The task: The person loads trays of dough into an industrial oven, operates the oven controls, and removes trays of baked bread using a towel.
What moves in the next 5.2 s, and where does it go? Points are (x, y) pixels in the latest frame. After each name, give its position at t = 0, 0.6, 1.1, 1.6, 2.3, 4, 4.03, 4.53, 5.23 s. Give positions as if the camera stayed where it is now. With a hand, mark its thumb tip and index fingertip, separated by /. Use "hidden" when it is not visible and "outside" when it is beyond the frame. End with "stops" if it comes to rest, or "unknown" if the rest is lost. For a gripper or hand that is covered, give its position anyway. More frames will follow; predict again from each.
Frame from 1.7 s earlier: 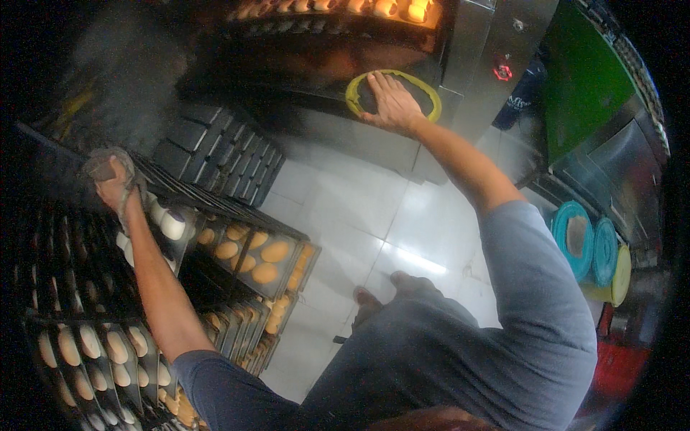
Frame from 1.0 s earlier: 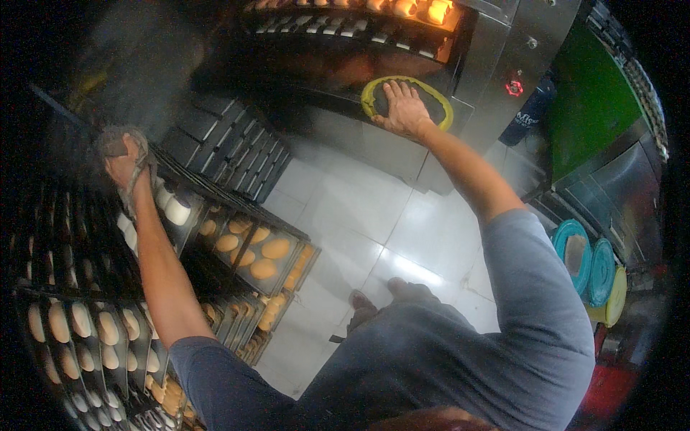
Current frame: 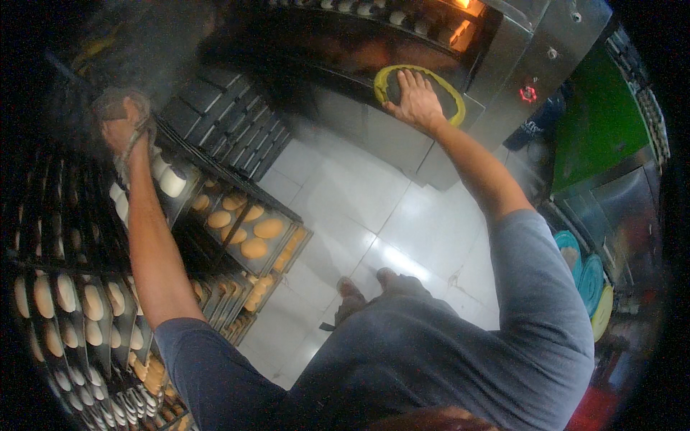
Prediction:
yellow-rimmed oval pot holder: (419, 96) (419, 96) (420, 96) (422, 97) (426, 102) (407, 90) stops
left hand: (127, 95)/(113, 108) (126, 95)/(113, 101) (128, 96)/(116, 102) (130, 92)/(118, 101) (133, 97)/(126, 101) (131, 103)/(115, 109) (131, 103)/(115, 109) (130, 101)/(121, 104) (128, 104)/(115, 110)
right hand: (388, 102)/(404, 71) (388, 101)/(404, 69) (388, 102)/(406, 67) (391, 101)/(407, 69) (392, 104)/(409, 80) (375, 97)/(391, 67) stops

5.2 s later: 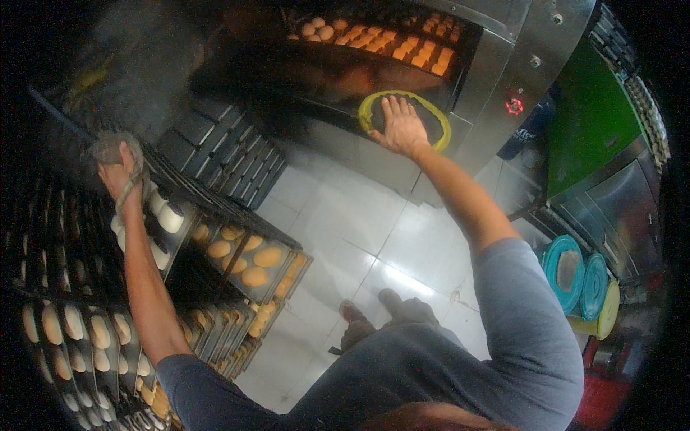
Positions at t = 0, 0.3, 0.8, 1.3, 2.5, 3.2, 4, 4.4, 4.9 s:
gray-brown towel: (116, 151) (117, 149) (119, 147) (114, 150) (124, 144) (116, 146) (119, 146) (119, 152) (180, 195)
yellow-rimmed oval pot holder: (404, 122) (405, 122) (406, 122) (400, 125) (402, 126) (397, 126) (398, 126) (397, 124) (446, 49)
left hand: (123, 142)/(111, 146) (125, 140)/(113, 143) (125, 140)/(111, 146) (120, 147)/(109, 146) (129, 137)/(115, 137) (126, 139)/(113, 144) (126, 140)/(111, 137) (127, 143)/(112, 146) (169, 184)/(182, 181)
right hand: (373, 130)/(388, 98) (373, 130)/(389, 98) (374, 130)/(386, 99) (375, 135)/(376, 107) (381, 134)/(382, 103) (378, 135)/(380, 104) (377, 134)/(379, 104) (376, 136)/(378, 107) (452, 46)/(461, 32)

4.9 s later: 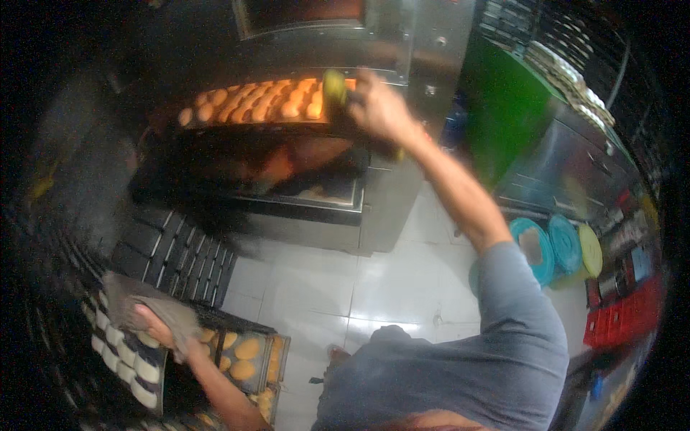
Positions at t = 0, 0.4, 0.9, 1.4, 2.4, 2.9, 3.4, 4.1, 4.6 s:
gray-brown towel: (151, 307) (227, 236) (240, 185) (206, 156) (201, 130) (185, 187) (237, 276) (298, 387) (301, 384)
yellow-rimmed oval pot holder: (354, 111) (442, 36) (478, 52) (320, 149) (288, 186) (282, 186) (308, 194) (329, 194) (336, 196)
left hand: (138, 299)/(149, 293) (205, 231)/(225, 223) (228, 187)/(230, 173) (193, 154)/(196, 145) (190, 120)/(197, 116) (182, 181)/(186, 184) (243, 267)/(242, 271) (300, 380)/(299, 377) (306, 344)/(297, 341)
right hand: (359, 106)/(365, 89) (444, 22)/(452, 7) (479, 33)/(478, 16) (338, 152)/(332, 137) (293, 194)/(298, 170) (286, 199)/(292, 180) (313, 210)/(318, 197) (336, 205)/(348, 190) (432, 32)/(448, 12)

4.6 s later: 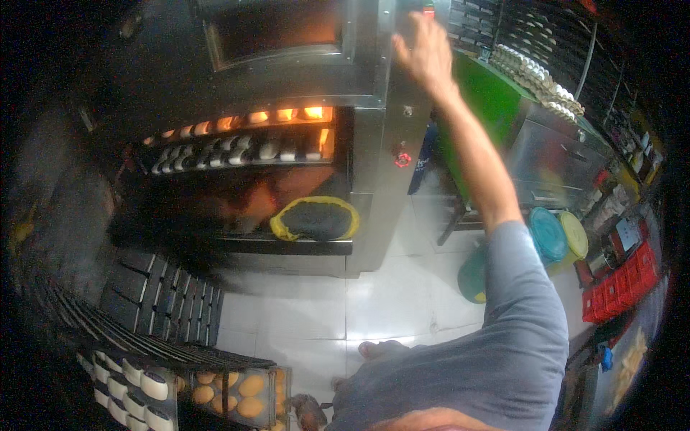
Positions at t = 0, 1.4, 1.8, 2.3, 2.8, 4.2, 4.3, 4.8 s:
gray-brown towel: (308, 412) (323, 424) (279, 392) (300, 385) (265, 301) (259, 267) stops
yellow-rimmed oval pot holder: (315, 220) (350, 295) (441, 334) (428, 308) (438, 327) (423, 361) (427, 360) (407, 256)
left hand: (305, 371)/(296, 370) (332, 425)/(327, 420) (288, 395)/(284, 393) (305, 382)/(304, 382) (253, 303)/(261, 295) (260, 248)/(270, 242) stops
right hand: (396, 41)/(411, 19) (356, 299)/(364, 292) (433, 339)/(441, 332) (419, 307)/(422, 301) (431, 324)/(437, 322) (422, 364)/(427, 364) (423, 365)/(428, 365) (402, 263)/(405, 253)

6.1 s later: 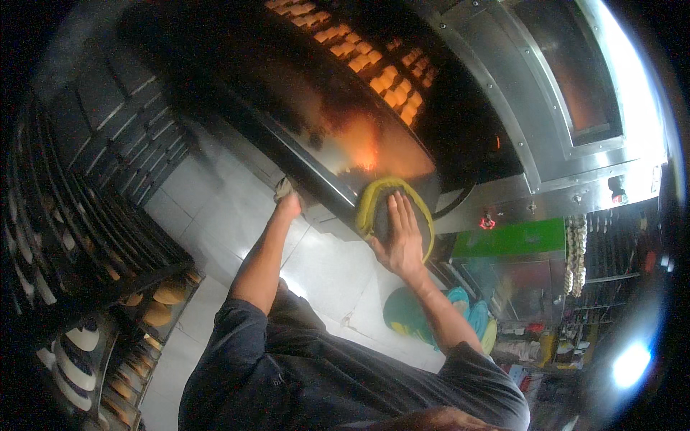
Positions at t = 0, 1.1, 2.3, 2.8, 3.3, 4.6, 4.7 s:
gray-brown towel: (285, 191) (276, 232) (83, 290) (43, 248) (37, 233) (267, 419) (267, 418)
yellow-rimmed oval pot holder: (395, 220) (416, 238) (416, 229) (415, 233) (414, 234) (393, 226) (393, 227)
tray of dark-filled white dough rolls: (67, 350) (67, 350) (67, 350) hidden hidden (30, 190) (30, 190)
left hand: (294, 173)/(302, 167) (287, 241)/(276, 223) (92, 302)/(91, 300) (43, 246)/(44, 246) (39, 228)/(40, 231) outside/(267, 412) outside/(266, 411)
right hand: (373, 238)/(396, 197) (396, 242)/(413, 210) (397, 225)/(410, 201) (400, 231)/(410, 206) (400, 232)/(408, 207) (369, 228)/(389, 202) (369, 229)/(389, 203)

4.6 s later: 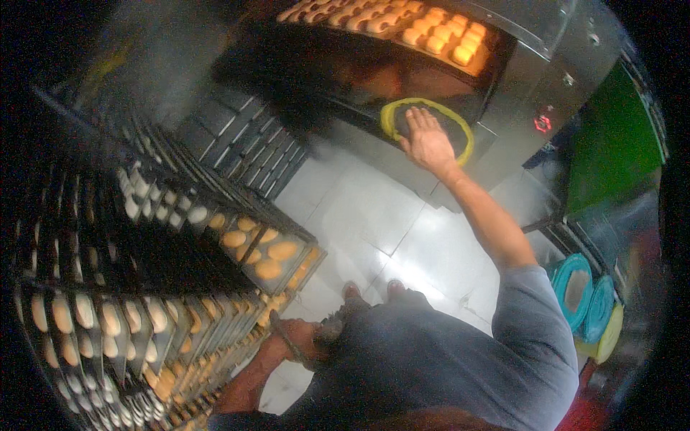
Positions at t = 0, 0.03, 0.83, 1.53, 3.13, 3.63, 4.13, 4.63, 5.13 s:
gray-brown towel: (313, 340) (313, 340) (294, 292) (302, 250) (366, 60) (397, 49) (383, 45) (322, 125) (347, 238)
yellow-rimmed oval pot holder: (427, 131) (427, 132) (425, 131) (526, 59) (607, 51) (535, 130) (445, 110) (440, 170) (470, 250)
tray of six baked oval loaves: hidden hidden hidden (432, 53) (432, 53) (447, 48) (443, 46) (412, 89) (413, 146)
left hand: (325, 357)/(318, 337) (324, 357)/(318, 336) (304, 285)/(292, 288) (300, 223)/(313, 221) (364, 45)/(374, 46) (409, 28)/(412, 31) (392, 35)/(391, 35) (325, 115)/(331, 112) (345, 232)/(345, 224)
right hand: (403, 138)/(412, 111) (403, 138)/(413, 111) (401, 144)/(412, 110) (534, 71)/(546, 62) unknown

